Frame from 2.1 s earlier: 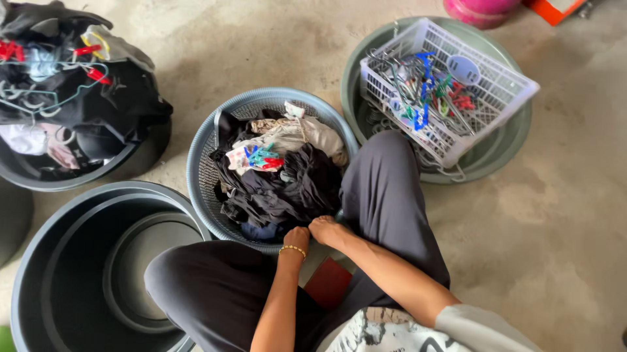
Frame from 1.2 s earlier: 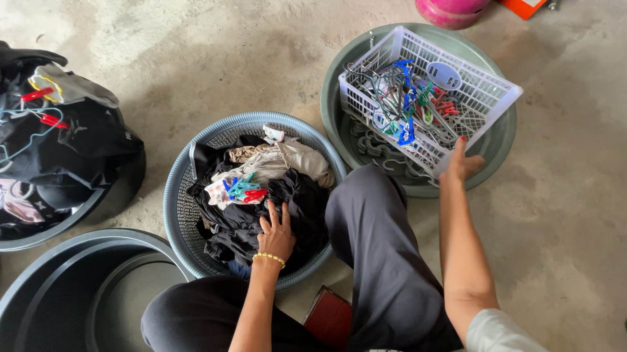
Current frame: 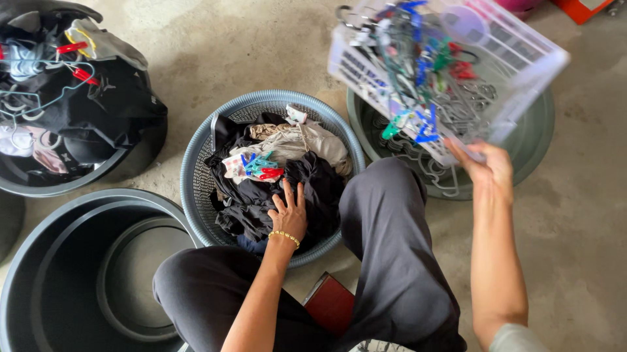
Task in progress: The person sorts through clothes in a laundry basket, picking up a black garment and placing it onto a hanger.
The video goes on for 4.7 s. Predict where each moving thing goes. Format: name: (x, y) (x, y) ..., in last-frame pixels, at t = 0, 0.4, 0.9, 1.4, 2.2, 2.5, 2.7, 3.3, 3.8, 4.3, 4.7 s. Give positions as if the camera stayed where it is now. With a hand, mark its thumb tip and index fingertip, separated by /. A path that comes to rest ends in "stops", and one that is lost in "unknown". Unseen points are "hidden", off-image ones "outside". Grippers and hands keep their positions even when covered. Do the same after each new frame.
white plastic crate of hangers and pegs: (446, 70) (363, 75) (369, 74) (374, 73) (361, 89) stops
bunch of grey hangers: (416, 152) (416, 152) (416, 152) (416, 152) (416, 152) (416, 152) (416, 152) (416, 152) (448, 95) (452, 98) (513, 88)
black sleeveless garment: (312, 186) (312, 186) (312, 186) (312, 186) (316, 178) (287, 210) stops
single grey hanger: (441, 176) (441, 176) hidden hidden (439, 149) (428, 164) (434, 159) (437, 88) (437, 88) (437, 88) hidden
left hand: (298, 213)/(299, 185) (303, 220)/(302, 189) (299, 212)/(301, 184) (301, 211)/(302, 185) (311, 200)/(310, 193) (379, 182)/(387, 167) (392, 192)/(400, 165) (403, 185)/(397, 169) (406, 182)/(401, 170) (403, 184)/(402, 174) (368, 179)/(372, 170)
right hand: (475, 151)/(472, 142) (439, 109)/(431, 108) (441, 105)/(434, 101) (460, 88)/(445, 102) (427, 164)/(425, 161) (430, 167)/(439, 155) (444, 172)/(438, 160) (417, 130)/(423, 117) (394, 161)/(390, 151) (417, 176)/(414, 170) (465, 176)/(459, 163)

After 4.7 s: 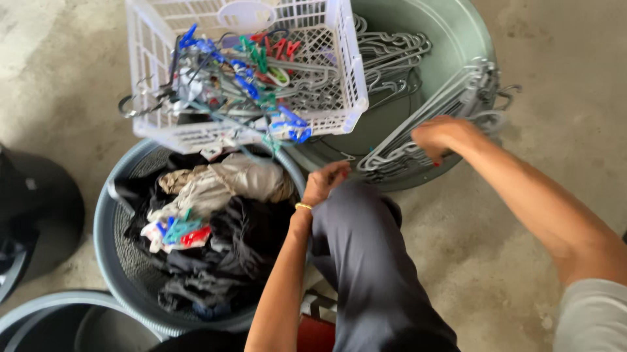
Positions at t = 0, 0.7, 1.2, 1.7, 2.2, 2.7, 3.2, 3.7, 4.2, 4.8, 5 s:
bunch of grey hangers: (446, 117) (353, 167) (162, 208) (186, 211) (195, 206) (185, 221) (174, 221) (184, 204) (185, 206) (174, 208) (173, 207)
black sleeveless garment: (245, 235) (245, 235) (245, 235) (245, 235) (245, 235) (263, 249) (270, 235) (273, 230) (281, 243) (269, 243) (269, 243)
red and teal clothespins: (195, 236) (195, 236) (195, 236) (195, 236) (195, 236) (195, 236) (195, 236) (195, 236) (195, 236) (218, 219) (228, 194)
left hand: (343, 174)/(346, 165) (296, 314)/(235, 238) (214, 236)/(191, 232) (215, 213)/(200, 212) (229, 243)/(202, 233) (254, 247)/(244, 218) (224, 226)/(218, 220) (242, 233)/(233, 219) (248, 227)/(231, 220) (218, 212)/(214, 211) (217, 212)/(215, 211)
right hand: (440, 163)/(434, 148) (345, 256)/(338, 228) (149, 203)/(150, 213) (214, 204)/(215, 198) (283, 216)/(267, 185) (273, 245)/(262, 231) (267, 196)/(276, 188) (276, 248)/(277, 233) (273, 218)/(267, 191) (264, 185)/(251, 162) (266, 166)/(259, 156)

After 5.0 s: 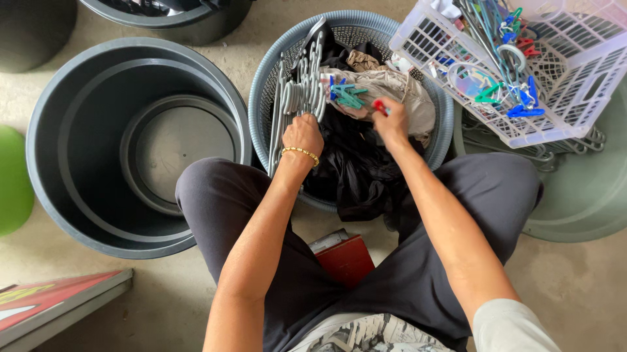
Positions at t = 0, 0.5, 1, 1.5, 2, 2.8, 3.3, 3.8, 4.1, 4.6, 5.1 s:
bunch of grey hangers: (299, 93) (304, 101) (302, 105) (288, 98) (278, 87) (285, 116) stops
black sleeveless garment: (361, 171) (361, 171) (376, 180) (369, 164) (367, 163) (388, 159) (384, 126) (386, 113) (444, 101) (398, 135) (428, 100)
red and teal clothespins: (380, 107) (365, 96) (354, 97) stops
left hand: (311, 126)/(309, 124) (317, 134)/(317, 125) (328, 150)/(337, 135) (305, 141)/(311, 116) (300, 135)/(306, 105) (359, 182)/(357, 133) (367, 128)/(358, 131) (355, 114)/(343, 78) (362, 122)/(361, 96) (228, 57)/(260, 58) (358, 115)/(372, 98)
right hand: (376, 114)/(375, 102) (375, 117)/(380, 100) (369, 169)/(372, 166) (352, 161)/(355, 131) (405, 155)/(364, 138) (399, 142)/(388, 127) (396, 133)/(390, 101) (417, 107)/(414, 86) (538, 56)/(501, 34) (550, 50)/(518, 38) (419, 110)/(431, 68)

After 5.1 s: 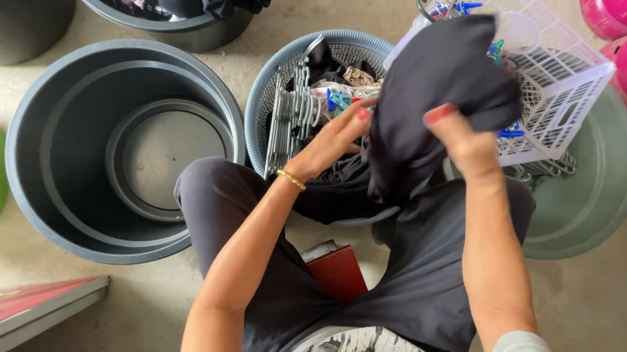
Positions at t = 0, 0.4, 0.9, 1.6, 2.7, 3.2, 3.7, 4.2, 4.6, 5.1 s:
black sleeveless garment: (431, 112) (346, 123) (330, 120) (346, 126) (363, 170) (383, 158) (350, 155) (374, 116) (347, 115) (408, 127)
left hand: (364, 123)/(376, 108) (307, 97)/(330, 92) (307, 89)/(327, 84) (294, 89)/(333, 95) (363, 145)/(366, 110) (337, 137)/(334, 119) (300, 91)/(328, 96) (298, 77)/(318, 73) (296, 74)/(329, 71) (353, 148)/(346, 126)
right hand: (422, 120)/(434, 83) (385, 120)/(391, 96) (410, 104)/(416, 87) (381, 138)/(386, 119) (378, 118)/(370, 117) (443, 99)/(439, 95) (382, 129)/(374, 103) (478, 68)/(482, 36) (390, 106)/(409, 67) (473, 79)/(454, 62)

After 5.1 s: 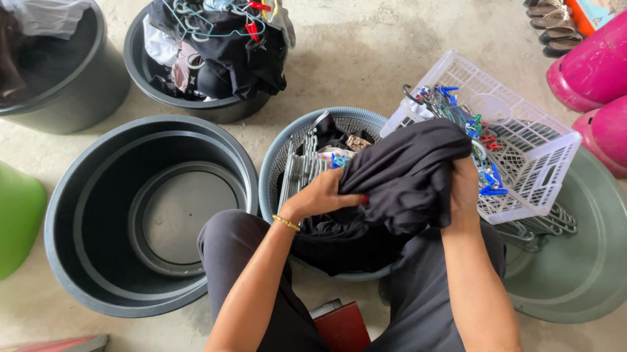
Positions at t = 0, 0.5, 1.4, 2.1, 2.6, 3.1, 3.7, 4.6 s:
black sleeveless garment: (407, 176) (359, 182) (352, 176) (393, 158) (370, 172) (344, 175) (391, 182) (363, 184)
left hand: (359, 194)/(352, 175) (320, 141)/(334, 140) (315, 133)/(342, 133) (308, 136)/(315, 123) (367, 174)/(352, 155) (320, 135)/(329, 128) (343, 159)/(330, 155) (348, 155)/(363, 154)
right hand: (457, 138)/(440, 125) (407, 169)/(410, 137) (370, 183)/(364, 168) (530, 129)/(510, 119) (442, 150)/(441, 104) (383, 165)/(379, 165) (443, 148)/(432, 131) (389, 162)/(377, 149)

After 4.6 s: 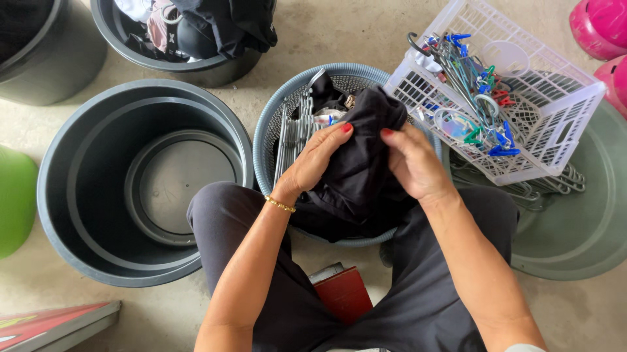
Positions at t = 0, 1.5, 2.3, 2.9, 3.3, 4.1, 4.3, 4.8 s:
black sleeveless garment: (362, 161) (362, 154) (358, 166) (399, 143) (412, 125) (364, 167) (368, 173) (372, 170)
left hand: (346, 130)/(362, 129) (282, 89)/(296, 102) (308, 102)/(309, 97) (369, 150)/(346, 144) (362, 162)/(358, 132) (288, 104)/(294, 96) (302, 111)/(307, 99) (382, 180)/(380, 163)
right hand: (391, 136)/(378, 122) (452, 120)/(454, 85) (402, 174)/(389, 136) (452, 100)/(441, 96) (522, 112)/(526, 66) (482, 103)/(473, 94) (467, 112)/(460, 96) (411, 141)/(411, 124)

